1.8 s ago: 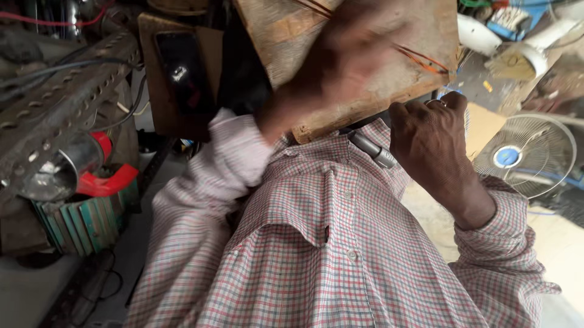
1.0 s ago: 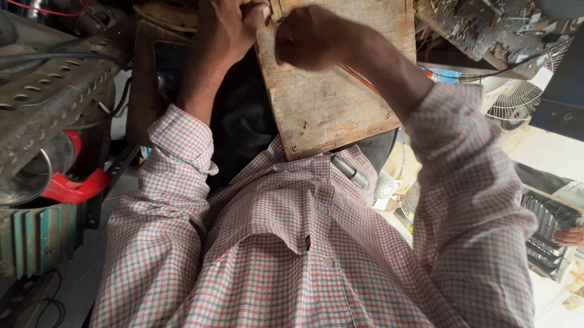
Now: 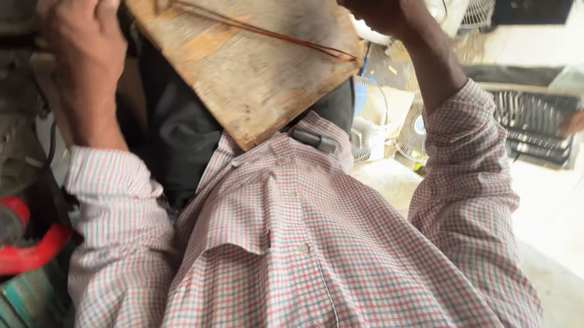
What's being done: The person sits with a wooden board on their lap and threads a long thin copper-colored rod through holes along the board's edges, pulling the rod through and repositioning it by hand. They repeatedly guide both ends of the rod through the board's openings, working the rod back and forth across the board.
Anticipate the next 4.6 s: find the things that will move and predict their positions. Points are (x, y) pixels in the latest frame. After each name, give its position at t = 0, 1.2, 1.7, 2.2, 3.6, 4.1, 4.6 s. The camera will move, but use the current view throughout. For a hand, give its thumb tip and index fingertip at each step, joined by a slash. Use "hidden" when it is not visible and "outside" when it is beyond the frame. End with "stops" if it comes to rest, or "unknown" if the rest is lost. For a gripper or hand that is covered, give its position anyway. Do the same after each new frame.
thin copper wire strands: (265, 33) (246, 28) outside (249, 24) (232, 17) (225, 16) (250, 27)
left hand: (108, 5)/(103, 3) (301, 105)/(304, 101) (156, 16)/(153, 12) (137, 22)/(125, 11) (144, 6)/outside (161, 6)/(154, 5) (110, 24)/(105, 15)
right hand: outside/(348, 8) (341, 114)/(341, 110) outside outside unknown

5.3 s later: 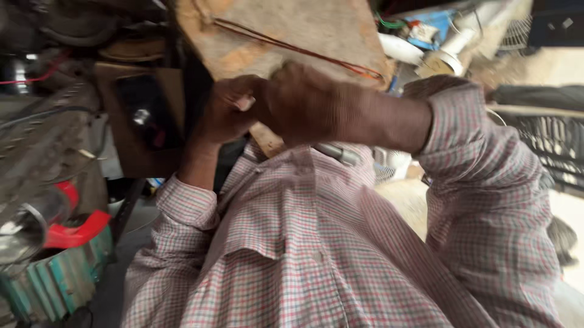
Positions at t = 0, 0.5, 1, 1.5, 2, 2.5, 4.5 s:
thin copper wire strands: (297, 49) (270, 40) (304, 50) (301, 52) (287, 46) (311, 55) (292, 57)
left hand: (271, 107)/(279, 91) (214, 39)/(214, 37) (190, 36)/(186, 34) (297, 114)/(316, 81) (201, 22)/(196, 18) (176, 49)/(175, 42) (203, 63)/(208, 60)
right hand: (275, 123)/(267, 111) (186, 13)/(194, 10) unknown

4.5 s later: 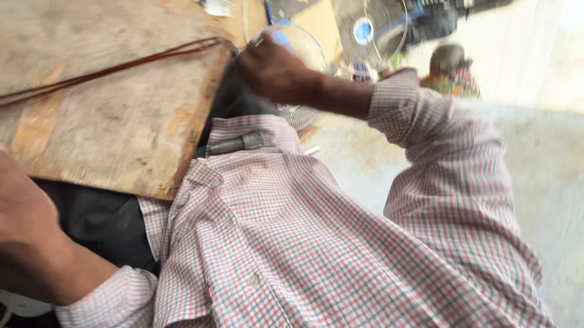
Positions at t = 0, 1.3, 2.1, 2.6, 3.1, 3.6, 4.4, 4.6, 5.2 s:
thin copper wire strands: (105, 73) (109, 60) (71, 76) (85, 65) (92, 64) (74, 55) (78, 57) (100, 45) (93, 51)
left hand: (0, 155)/(6, 145) outside (165, 156)/(128, 116) outside outside outside (21, 113)/(18, 109) outside (192, 110)/(196, 83)

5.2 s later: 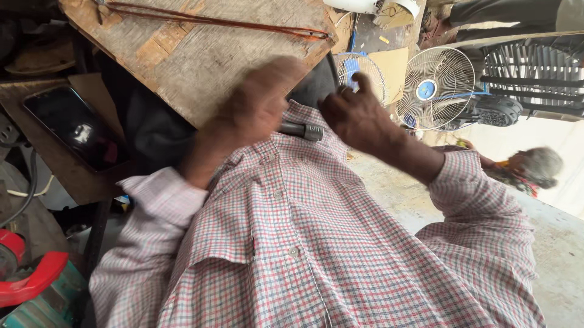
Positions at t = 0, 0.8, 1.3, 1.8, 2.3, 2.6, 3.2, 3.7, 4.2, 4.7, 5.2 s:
thin copper wire strands: (219, 22) (223, 23) (221, 24) (210, 27) (219, 24) (215, 24) (204, 23) (217, 22) (206, 27) (209, 20) (214, 23)
left hand: (276, 98)/(295, 77) outside (232, 75)/(233, 55) (146, 61)/(144, 60) outside/(60, 9) (260, 84)/(268, 61) (76, 3)/outside (101, 21)/(94, 11) (242, 111)/(237, 107) (83, 5)/outside (165, 46)/(164, 39)

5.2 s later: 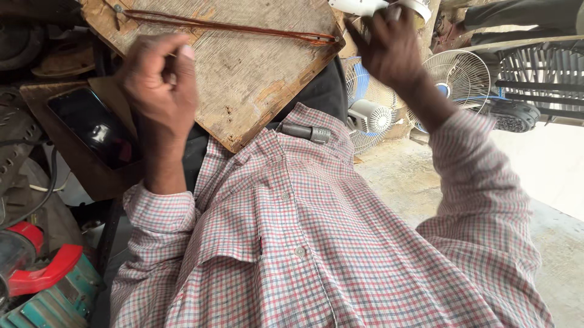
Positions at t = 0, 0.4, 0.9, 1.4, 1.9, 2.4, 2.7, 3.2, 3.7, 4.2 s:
thin copper wire strands: (231, 27) (224, 31) (152, 17) (232, 30) (225, 36) (152, 19) (220, 28) (223, 29) (209, 30) (231, 22)
left hand: (185, 48)/(184, 41) (290, 132)/(307, 110) (107, 21)/(99, 16) (95, 28)/(91, 28) (287, 116)/(291, 104) (79, 18)/(77, 11) outside (237, 80)/(243, 66) (206, 73)/(184, 34) outside
right hand: (354, 34)/(360, 22) (302, 149)/(308, 142) unknown

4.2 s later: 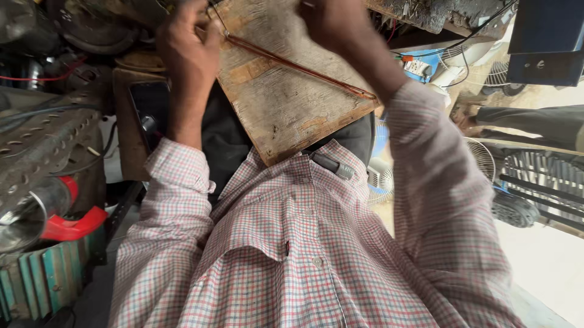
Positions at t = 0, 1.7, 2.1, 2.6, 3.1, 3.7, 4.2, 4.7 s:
thin copper wire strands: (301, 68) (301, 72) (291, 70) (249, 54) (299, 71) stops
left hand: (210, 21)/(207, 9) (232, 62)/(234, 62) (339, 150)/(359, 128) (208, 55)/(206, 51) (197, 52)/(199, 45) (303, 148)/(308, 139) (212, 32)/(204, 15) (258, 71)/(258, 62)
right hand: (300, 4)/(302, 5) (395, 91)/(396, 91) (357, 159)/(358, 157) unknown

